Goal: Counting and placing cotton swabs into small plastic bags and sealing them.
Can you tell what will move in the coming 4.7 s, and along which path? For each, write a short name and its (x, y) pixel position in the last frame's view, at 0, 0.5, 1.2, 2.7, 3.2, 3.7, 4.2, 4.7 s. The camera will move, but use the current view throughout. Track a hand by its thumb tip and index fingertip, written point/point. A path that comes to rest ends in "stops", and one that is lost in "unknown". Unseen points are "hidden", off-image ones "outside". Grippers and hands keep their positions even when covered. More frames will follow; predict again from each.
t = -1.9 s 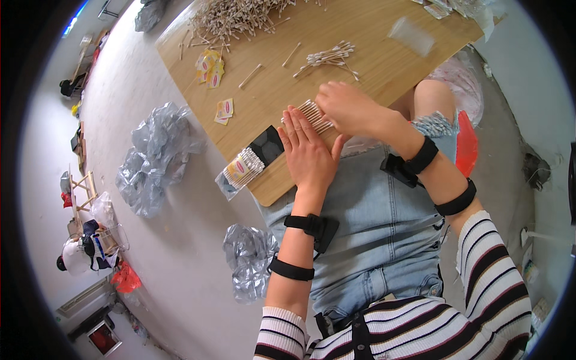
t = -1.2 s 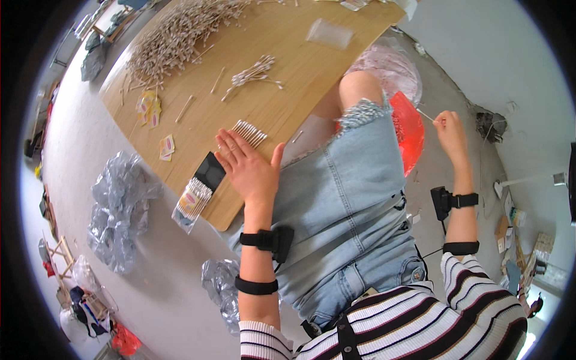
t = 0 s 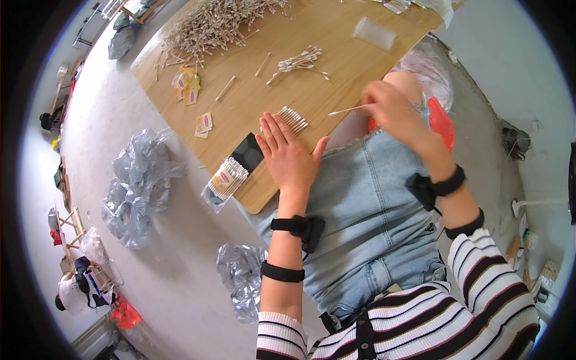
row of cotton swabs: (292, 120) (294, 123) (292, 124) (293, 124) (294, 125) (294, 125) (294, 125) (295, 131)
right hand: (371, 107)/(371, 102) (446, 110)/(443, 101) (317, 117)/(310, 124) (312, 113)/(300, 113) (311, 114)/(299, 111) (308, 114)/(300, 115) (308, 115)/(300, 114) (311, 111)/(302, 105)

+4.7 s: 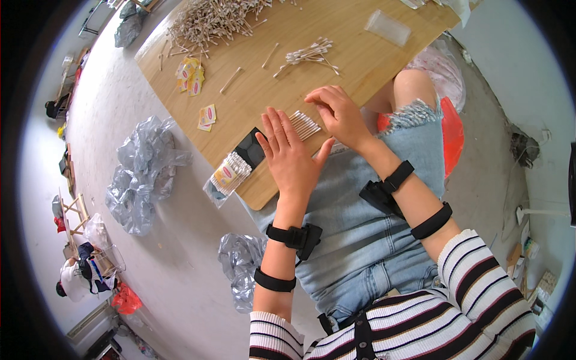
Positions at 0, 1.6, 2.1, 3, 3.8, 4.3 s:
row of cotton swabs: (302, 126) (294, 129) (292, 141) (275, 142) (258, 150) (248, 162)
left hand: (329, 140)/(278, 112) (249, 137)/(248, 116) (244, 154)/(243, 130) (235, 151)/(233, 130) (208, 163)/(222, 173) (209, 163)/(227, 169)
right hand: (319, 106)/(311, 99) (315, 86)/(296, 86) (292, 108)/(288, 99) (264, 124)/(254, 103) (249, 127)/(236, 110) (238, 139)/(220, 125)

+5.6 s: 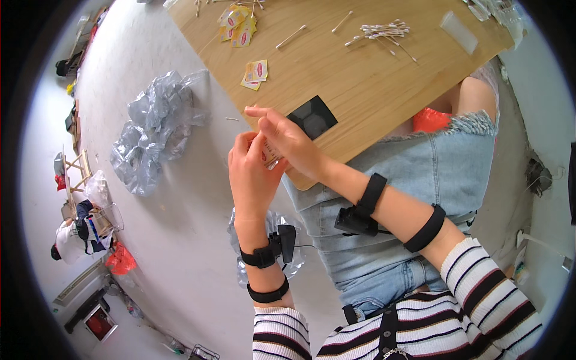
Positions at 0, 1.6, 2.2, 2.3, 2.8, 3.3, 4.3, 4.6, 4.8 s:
labeled plastic bag of cotton swabs: (270, 153) (359, 123) (355, 124) (353, 124) (358, 123) (357, 125) (354, 122) stops
left hand: (283, 158)/(268, 132) (345, 116)/(347, 108) (338, 119)/(348, 109) (338, 121)/(347, 108) (345, 119)/(350, 107) (347, 117)/(351, 110) (346, 118)/(347, 108) (349, 121)/(348, 111) (348, 121)/(346, 114)
right hand: (266, 116)/(248, 113) (366, 108)/(343, 106) (363, 110)/(343, 103) (360, 112)/(340, 105) (362, 116)/(343, 103) (362, 114)/(342, 109) (360, 111)/(354, 108) (360, 114)/(357, 112) (359, 116)/(359, 111)

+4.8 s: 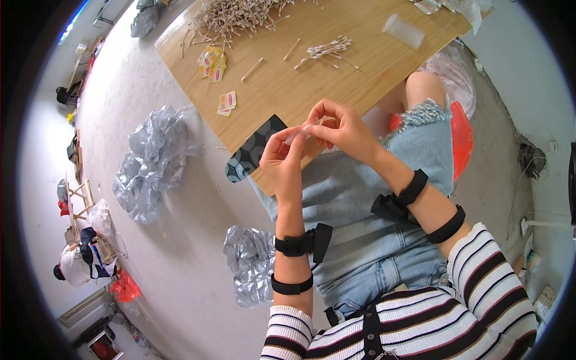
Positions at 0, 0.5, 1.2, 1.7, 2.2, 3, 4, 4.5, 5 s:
labeled plastic bag of cotton swabs: (302, 134) (303, 134) (296, 129) (301, 131) (304, 134) (332, 191) (339, 179) (333, 188) (341, 174)
left hand: (301, 135)/(300, 129) (297, 133)/(295, 131) (294, 135)/(289, 124) (295, 134)/(293, 126) (297, 139)/(296, 134) (345, 197)/(341, 195) (340, 208)/(331, 206) (341, 196)/(339, 192) (329, 167)/(328, 163)
right hand: (309, 129)/(310, 125) (305, 128)/(307, 123) (304, 123)/(301, 120) (307, 126)/(304, 124) (311, 132)/(309, 131) (355, 191)/(358, 189) (375, 187)/(372, 182) (352, 196)/(356, 192) (356, 154)/(361, 152)

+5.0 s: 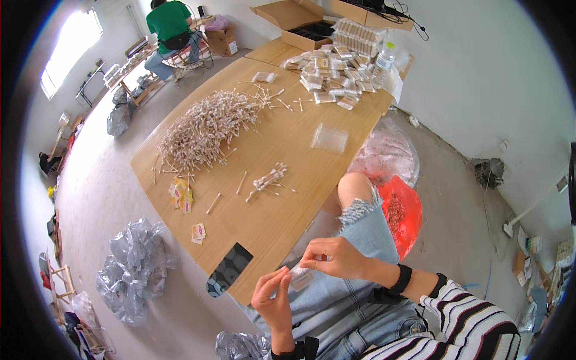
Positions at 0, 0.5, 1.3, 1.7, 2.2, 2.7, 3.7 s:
labeled plastic bag of cotton swabs: (300, 277) (287, 73) stops
empty clear plastic bag: hidden hidden (321, 138) (283, 260) (286, 284) (298, 301) (336, 291)
left hand: (285, 276)/(284, 273) (283, 291)/(284, 294) (297, 280)/(297, 279) (286, 278)/(281, 270) (294, 301)/(295, 298) (307, 302)/(309, 301) outside
right hand: (303, 263)/(307, 259) (320, 94)/(319, 93) (323, 148)/(324, 145) (299, 265)/(295, 263) (304, 308)/(293, 298) (308, 299)/(303, 294) (355, 281)/(350, 287)

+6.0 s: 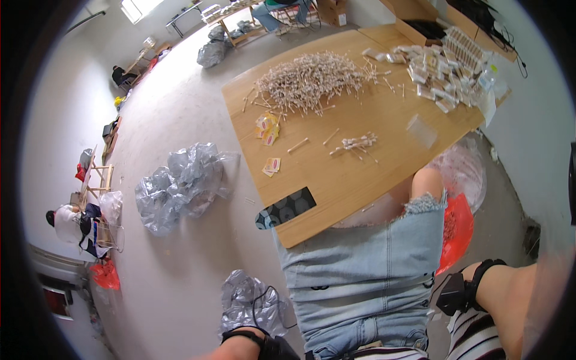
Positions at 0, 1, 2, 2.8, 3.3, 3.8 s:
empty clear plastic bag: (551, 288) (292, 239) (274, 216) (264, 220) stops
small bunch of cotton swabs: (359, 143) (359, 143) (359, 143) (350, 150) (340, 162) (338, 170)
pair of cotton swabs: (298, 145) (298, 145) (298, 145) (298, 145) (329, 142) hidden
right hand: (526, 277)/(524, 272) (311, 240)/(305, 227) (388, 223)/(385, 209) (355, 159)/(353, 142) (348, 162)/(344, 159) (346, 174)/(342, 162)

